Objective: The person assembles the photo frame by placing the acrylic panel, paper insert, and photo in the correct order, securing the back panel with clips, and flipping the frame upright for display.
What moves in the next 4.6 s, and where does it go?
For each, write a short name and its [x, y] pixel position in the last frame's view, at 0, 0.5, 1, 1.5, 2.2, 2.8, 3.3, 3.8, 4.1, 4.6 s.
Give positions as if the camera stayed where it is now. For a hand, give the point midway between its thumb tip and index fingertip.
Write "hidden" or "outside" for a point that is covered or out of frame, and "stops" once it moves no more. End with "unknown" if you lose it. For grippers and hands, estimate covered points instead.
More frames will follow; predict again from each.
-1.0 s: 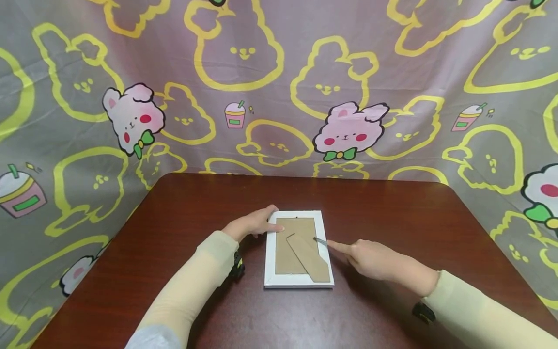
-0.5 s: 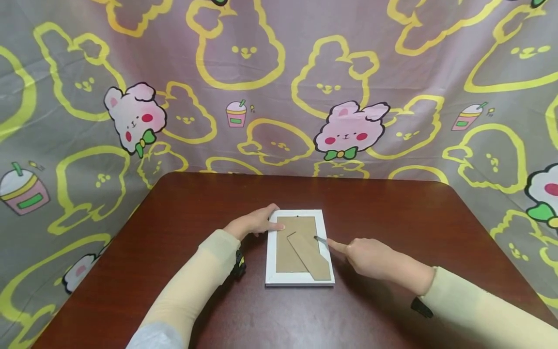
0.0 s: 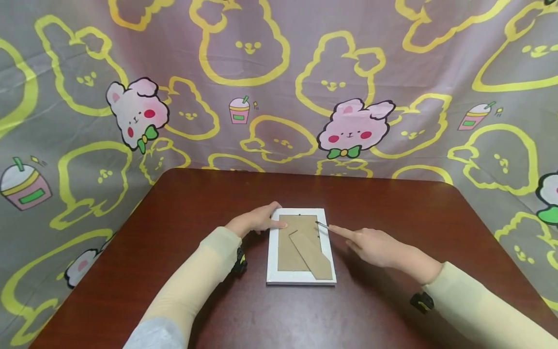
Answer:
black and yellow screwdriver: [328, 227] [327, 213] [319, 209] [313, 216] [313, 217] [314, 218] [313, 219] [315, 212] [318, 211] [312, 225]
right hand: [337, 238] [335, 221] [324, 217] [319, 221] [320, 221] [323, 220] [324, 222] [323, 219] [324, 217] [320, 227]

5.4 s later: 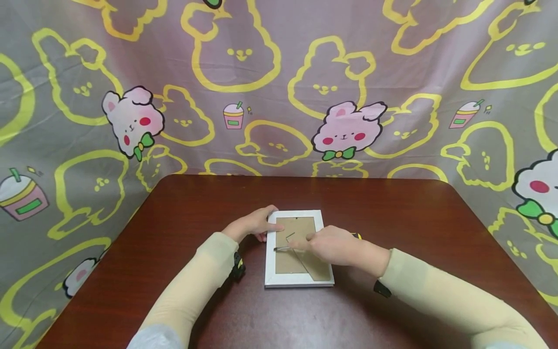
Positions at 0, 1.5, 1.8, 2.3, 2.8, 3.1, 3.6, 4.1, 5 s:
black and yellow screwdriver: [293, 250] [294, 248] [294, 248] [294, 251] [295, 252] [296, 243] [312, 245] [311, 272] [310, 274]
right hand: [304, 245] [308, 247] [307, 247] [307, 249] [307, 251] [306, 246] [323, 247] [327, 272] [325, 272]

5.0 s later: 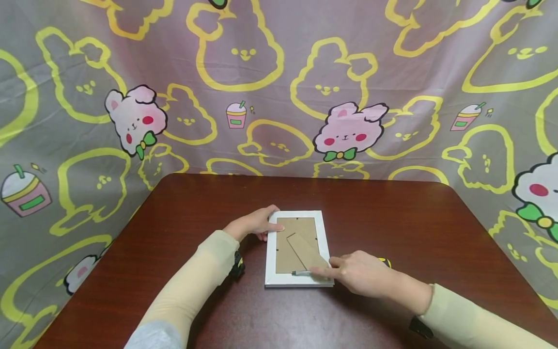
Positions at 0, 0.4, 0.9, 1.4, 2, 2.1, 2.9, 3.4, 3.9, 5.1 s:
black and yellow screwdriver: [310, 273] [313, 273] [311, 273] [309, 272] [307, 266] [308, 264] [312, 271] [312, 271] [319, 243] [384, 233]
right hand: [326, 272] [327, 272] [326, 272] [325, 271] [325, 267] [325, 265] [326, 271] [325, 271] [329, 248] [373, 219]

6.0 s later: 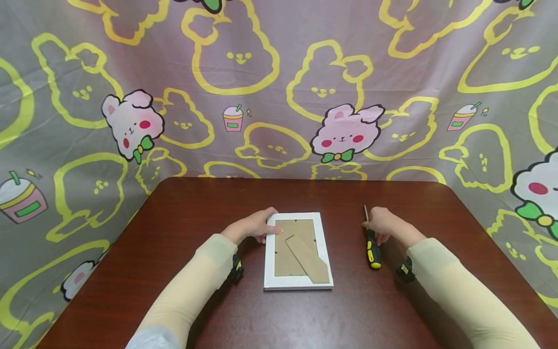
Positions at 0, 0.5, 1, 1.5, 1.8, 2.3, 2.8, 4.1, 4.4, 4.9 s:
black and yellow screwdriver: [371, 238] [370, 239] [372, 239] [368, 219] stops
left hand: [280, 224] [280, 224] [280, 224] [280, 221] [274, 219] [268, 233] [266, 250] [273, 257] [272, 253] [271, 250]
right hand: [368, 229] [366, 230] [369, 225] [365, 215] [346, 214] [320, 210] [309, 216] stops

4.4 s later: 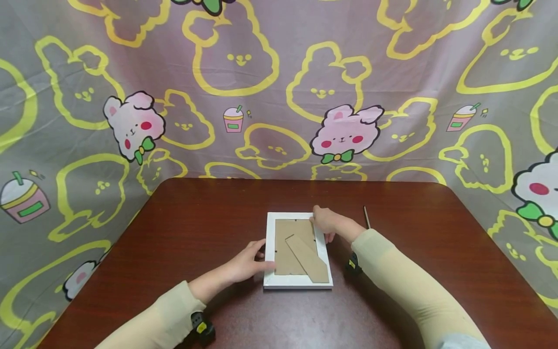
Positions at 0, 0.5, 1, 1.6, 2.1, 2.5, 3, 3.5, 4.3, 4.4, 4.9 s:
white photo frame: [297, 249] [297, 246] [297, 245] [298, 243] [296, 242] [289, 237] [279, 225] [285, 222] [280, 228] stops
left hand: [272, 253] [270, 251] [272, 256] [275, 253] [275, 248] [271, 239] [263, 225] [267, 226] [267, 232] [268, 233] [274, 235]
right hand: [312, 217] [312, 217] [314, 217] [315, 215] [315, 216] [316, 208] [308, 188] [291, 183] [286, 200] [289, 202] [298, 206]

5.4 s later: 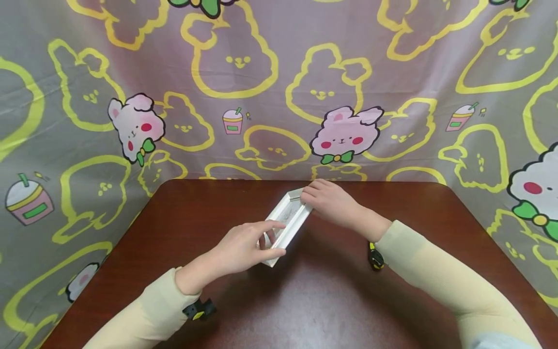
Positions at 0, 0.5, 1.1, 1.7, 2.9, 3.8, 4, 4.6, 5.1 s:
white photo frame: [284, 224] [287, 222] [290, 223] [293, 223] [297, 223] [301, 230] [302, 231] [305, 234] [305, 236]
left hand: [284, 240] [263, 211] [270, 222] [272, 228] [275, 230] [278, 237] [278, 239] [281, 245] [281, 248]
right hand: [305, 204] [315, 202] [318, 201] [322, 200] [335, 179] [321, 194] [320, 199] [317, 205] [315, 205]

